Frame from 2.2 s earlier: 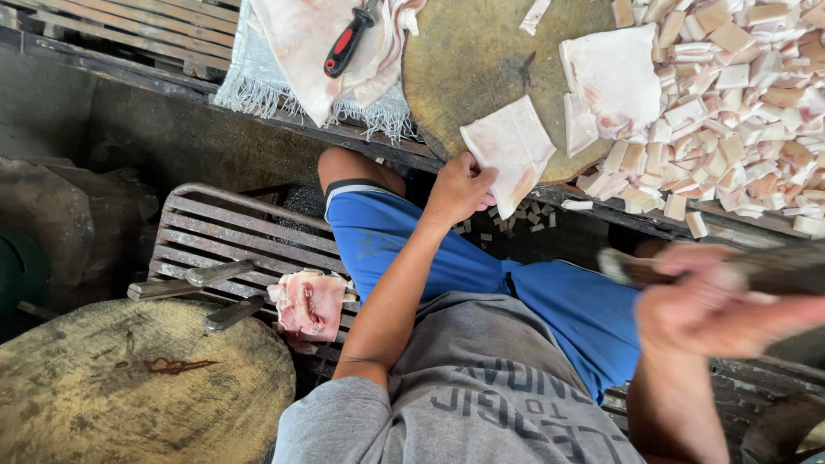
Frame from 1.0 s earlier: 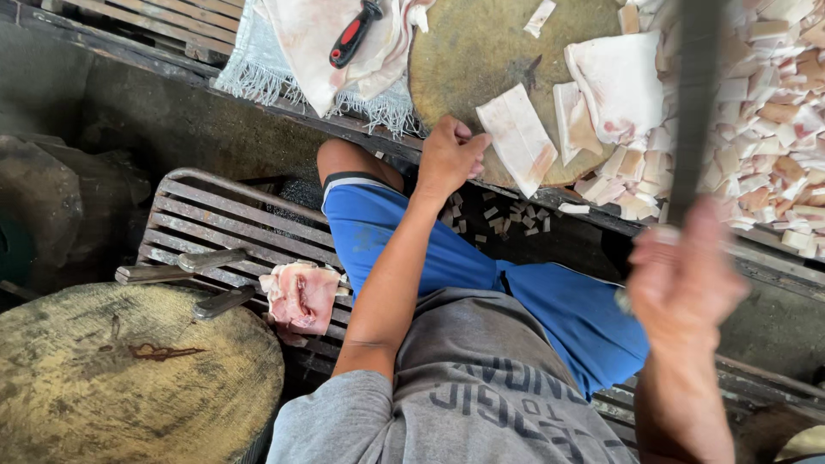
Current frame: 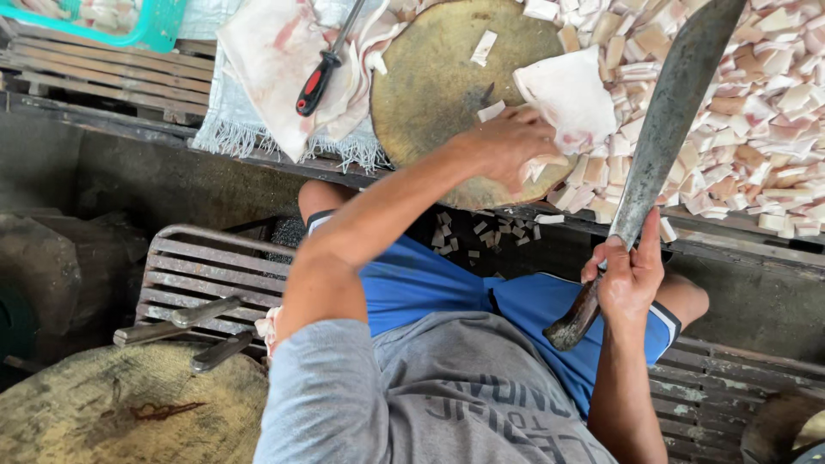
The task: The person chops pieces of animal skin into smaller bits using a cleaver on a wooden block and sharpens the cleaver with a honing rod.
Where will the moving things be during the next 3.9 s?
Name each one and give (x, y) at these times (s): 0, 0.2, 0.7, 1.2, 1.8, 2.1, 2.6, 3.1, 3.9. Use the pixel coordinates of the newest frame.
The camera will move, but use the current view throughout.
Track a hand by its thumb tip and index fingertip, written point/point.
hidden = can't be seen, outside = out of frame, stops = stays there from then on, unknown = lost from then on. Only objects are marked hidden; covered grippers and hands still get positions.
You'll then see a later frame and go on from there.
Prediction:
large steel cleaver: (660, 142) (658, 153) (669, 156) (657, 160) (568, 144) (562, 128) (553, 139) (553, 131) (537, 159)
skin slab with pink patches: (570, 97) (570, 97) (570, 97) (599, 93) (517, 165) (518, 164) (507, 162) (522, 162) (509, 173)
left hand: (520, 193)/(566, 149) (516, 208)/(562, 156) (489, 138)/(504, 96) (581, 87)/(565, 42) (494, 185)/(481, 178) (496, 181)/(482, 175) (493, 184)/(488, 167) (508, 174)/(491, 177) (498, 169)/(486, 165)
right hand: (616, 245)/(659, 206) (613, 253)/(654, 219) (619, 257)/(662, 224) (614, 259)/(654, 223) (577, 260)/(599, 220) (589, 253)/(605, 209) (571, 259)/(584, 219) (572, 251)/(586, 214) (564, 241)/(573, 202)

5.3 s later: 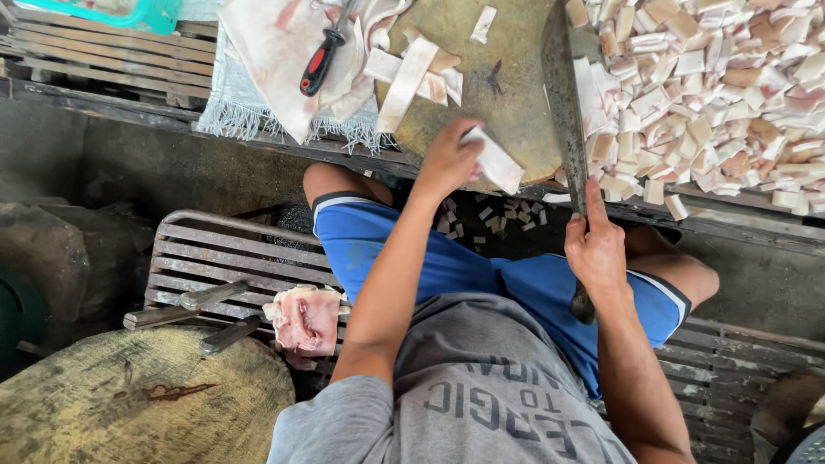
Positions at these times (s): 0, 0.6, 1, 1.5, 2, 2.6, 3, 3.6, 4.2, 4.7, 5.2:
large steel cleaver: (567, 122) (525, 134) (523, 142) (635, 123) (715, 169) (624, 120) (699, 148) (626, 146) (560, 181) (566, 162) (545, 188)
pale skin strip: (495, 160) (497, 183) (502, 173) (503, 171) (499, 170) (495, 167) (494, 172) hidden hidden hidden hidden
pale skin strip: hidden (546, 124) (546, 124) (546, 124) (546, 124) (546, 124) (546, 124) (549, 132) (469, 80) (497, 188) (493, 192)
left hand: (482, 147)/(479, 127) (484, 204)/(468, 176) (487, 197)/(473, 169) (488, 194)/(476, 166) (489, 190)/(478, 165) (491, 189)/(477, 164) (488, 194)/(476, 167) (520, 118)/(548, 85) (475, 76)/(469, 74) (494, 189)/(493, 173) (468, 209)/(465, 184)
right hand: (578, 219)/(595, 179) (566, 252)/(579, 212) (565, 255)/(574, 215) (591, 256)/(618, 225) (614, 264)/(651, 234) (575, 256)/(596, 228) (623, 268)/(676, 254) (608, 248)/(638, 203) (573, 297)/(591, 258) (580, 264)/(592, 229) (563, 283)/(573, 247)

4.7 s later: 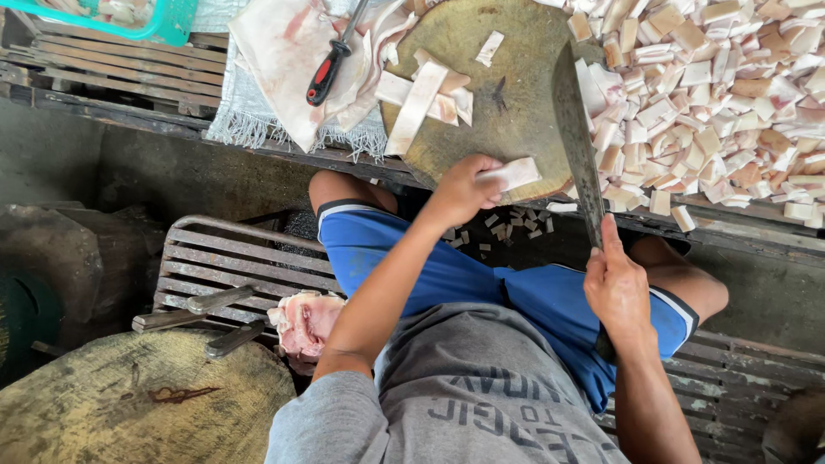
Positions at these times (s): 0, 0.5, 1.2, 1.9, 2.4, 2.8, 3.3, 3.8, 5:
large steel cleaver: (579, 148) (558, 175) (535, 165) (624, 148) (655, 160) (521, 214) (591, 150) (546, 173) (584, 153)
pale skin strip: (590, 90) (590, 90) (590, 90) (590, 90) (586, 104) (495, 37) (526, 197) (523, 198) (509, 200)
left hand: (506, 177)/(504, 161) (479, 199)/(476, 173) (500, 195)/(498, 171) (516, 149)/(513, 138) (573, 96)/(570, 75) (498, 44)/(496, 14) (503, 212)/(500, 178) (498, 213)/(493, 192) (504, 212)/(495, 188)
right hand: (595, 252)/(606, 215) (578, 271)/(588, 234) (578, 270)/(583, 233) (616, 271)/(643, 229) (624, 265)/(658, 229) (570, 315)/(580, 275) (609, 269)/(627, 232) (576, 290)/(585, 251) (601, 292)/(620, 260)

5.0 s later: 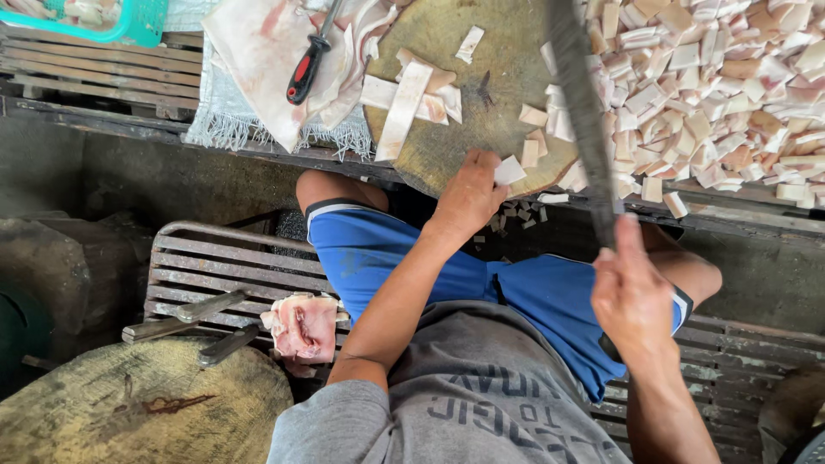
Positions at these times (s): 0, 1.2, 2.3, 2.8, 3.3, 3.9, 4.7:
large steel cleaver: (583, 116) (650, 129) (666, 107) (589, 116) (538, 130) (675, 129) (584, 135)
ragged pinkish skin strip: hidden (583, 57) (510, 173) (516, 170) (492, 179) (497, 170) (504, 157)
left hand: (505, 187)/(494, 163) (567, 71)/(573, 57) (492, 189)/(488, 171) (495, 182)/(492, 169) (498, 178)/(494, 171) (558, 77)/(561, 47) (504, 152)/(488, 154)
right hand: (610, 260)/(628, 224) (623, 238)/(657, 196) (640, 252)/(672, 218) (612, 259)/(632, 221) (580, 255)/(589, 213) (638, 253)/(679, 210) (592, 260)/(614, 220)

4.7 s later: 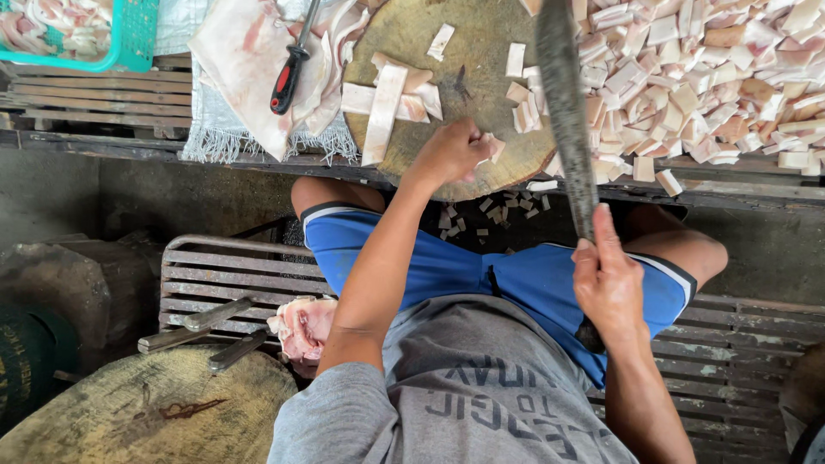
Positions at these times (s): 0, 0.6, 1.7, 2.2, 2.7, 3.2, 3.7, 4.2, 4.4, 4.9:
large steel cleaver: (569, 122) (514, 159) (631, 117) (531, 141) (546, 111) (572, 131) (709, 127) (688, 129) (512, 137) (527, 158)
ragged pinkish skin strip: (490, 148) (465, 162) (484, 153) (496, 141) hidden hidden hidden hidden hidden hidden
long white skin strip: (383, 113) (383, 113) (383, 113) (372, 105) (390, 113) (493, 170) stops
left hand: (492, 145)/(477, 147) (451, 160)/(454, 161) (464, 176)/(457, 162) (388, 150)/(349, 119) (393, 148)/(382, 127) (472, 188)/(475, 155) (458, 201)/(450, 178) (459, 194)/(455, 175) (462, 194)/(457, 176) (467, 193)/(461, 176)
right hand: (584, 247)/(603, 205) (558, 263)/(561, 222) (584, 261)/(611, 230) (566, 263)/(577, 225) (596, 216)/(596, 183) (590, 235)/(607, 195) (631, 253)/(673, 235) (620, 256)/(654, 224) (565, 254)/(566, 216) (567, 253)/(575, 220)

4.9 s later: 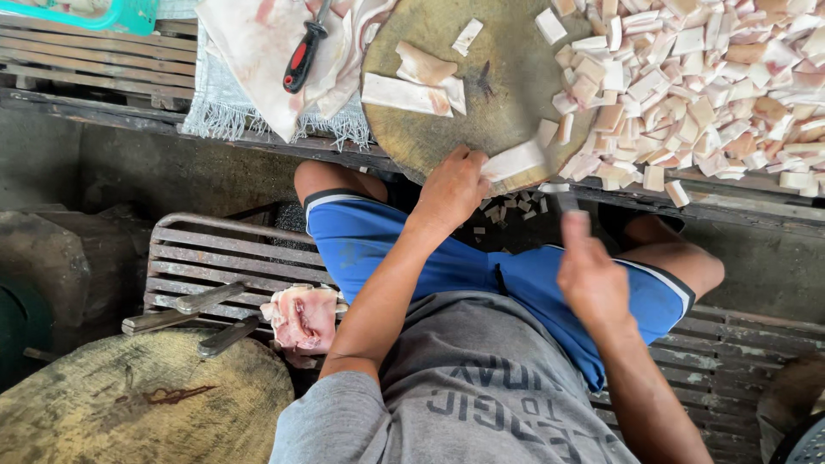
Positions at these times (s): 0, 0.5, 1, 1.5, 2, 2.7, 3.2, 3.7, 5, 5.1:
large steel cleaver: (552, 148) (585, 116) (657, 114) (692, 125) (541, 151) (571, 135) (534, 133) (529, 136) (624, 120) (723, 121)
long white skin strip: (512, 161) (503, 165) (501, 159) (492, 164) hidden hidden hidden hidden hidden hidden
long white skin strip: (406, 95) (406, 95) (406, 95) (406, 95) (416, 107) (516, 167) (509, 163) stops
left hand: (484, 183)/(480, 166) (487, 181)/(481, 164) (488, 178)/(479, 159) (476, 177)/(465, 153) (408, 120)/(393, 91) (500, 194)/(494, 155) (477, 188)/(472, 167) (484, 187)/(478, 165) (497, 182)/(488, 156) (498, 181)/(488, 156)
right hand: (585, 246)/(599, 212) (591, 250)/(614, 221) (586, 250)/(601, 214) (603, 258)/(641, 230) (580, 272)/(589, 231) (598, 238)/(612, 202) (583, 251)/(589, 214) (584, 238)/(593, 207) (621, 254)/(649, 221) (625, 253)/(646, 231)

